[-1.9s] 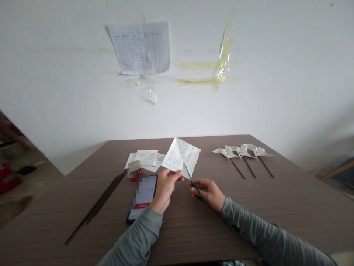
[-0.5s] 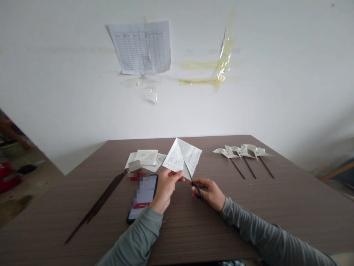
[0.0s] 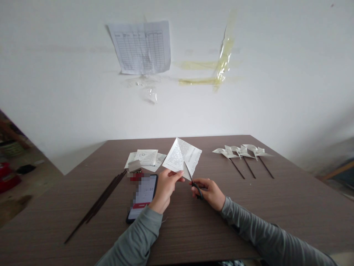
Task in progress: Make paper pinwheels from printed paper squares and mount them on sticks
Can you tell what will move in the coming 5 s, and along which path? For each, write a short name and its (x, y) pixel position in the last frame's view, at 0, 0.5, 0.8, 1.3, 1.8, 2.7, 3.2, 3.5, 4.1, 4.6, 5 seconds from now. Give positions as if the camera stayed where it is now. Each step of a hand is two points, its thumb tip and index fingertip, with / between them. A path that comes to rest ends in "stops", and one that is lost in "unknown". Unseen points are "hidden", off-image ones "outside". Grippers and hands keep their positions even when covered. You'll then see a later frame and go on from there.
printed paper square: (183, 157) (183, 157) (183, 157) (183, 157) (182, 157) (186, 162) (188, 168) (189, 168) (189, 169) (191, 164) (190, 166)
black-handled scissors: (194, 183) (193, 182) (193, 183) (194, 183) (193, 183) (211, 164) (208, 168) stops
left hand: (185, 171)/(181, 171) (186, 171)/(181, 172) (186, 171)/(181, 172) (185, 172)/(181, 172) (185, 170)/(180, 171) (182, 170)/(177, 175) (183, 173)/(180, 176) (182, 172)/(180, 177) (182, 178)/(182, 173) (186, 173)/(182, 171) (190, 174)/(184, 173)
right hand: (185, 189)/(188, 190) (185, 189)/(188, 188) (186, 188)/(188, 187) (185, 189)/(189, 189) (184, 190)/(189, 191) (204, 166)/(206, 163) (201, 169)/(205, 166) (202, 171)/(205, 166) (201, 170)/(205, 167) stops

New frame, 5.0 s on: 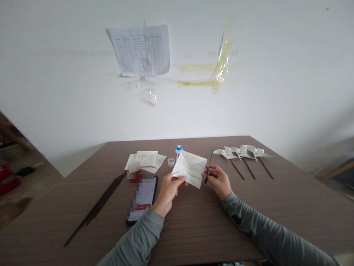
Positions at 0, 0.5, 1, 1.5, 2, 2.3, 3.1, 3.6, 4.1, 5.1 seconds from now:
printed paper square: (190, 168) (190, 167) (189, 165) (182, 161) (176, 158) (174, 157) stops
black-handled scissors: (209, 169) (208, 170) (207, 170) (205, 173) (198, 183) (195, 186) (193, 189) stops
left hand: (190, 175)/(184, 175) (188, 177)/(184, 175) (190, 180)/(187, 179) (185, 175)/(181, 175) (182, 171)/(176, 173) (180, 170)/(174, 171) stops
right hand: (199, 172)/(205, 168) (198, 172)/(205, 168) (197, 171)/(203, 168) (197, 174)/(200, 172) (191, 186)/(193, 186) (189, 194)/(189, 189) (187, 200)/(187, 193) stops

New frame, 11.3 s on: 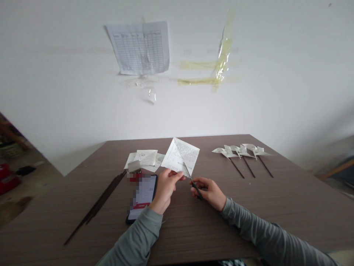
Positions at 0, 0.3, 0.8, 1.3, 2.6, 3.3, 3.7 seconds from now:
black-handled scissors: (194, 183) (194, 183) (194, 183) (194, 183) (194, 182) (197, 182) (205, 172)
right hand: (184, 191)/(188, 187) (185, 190)/(188, 188) (184, 190)/(188, 188) (184, 189)/(188, 186) (184, 189)/(188, 188) (190, 189)/(192, 187) (198, 173)/(200, 170)

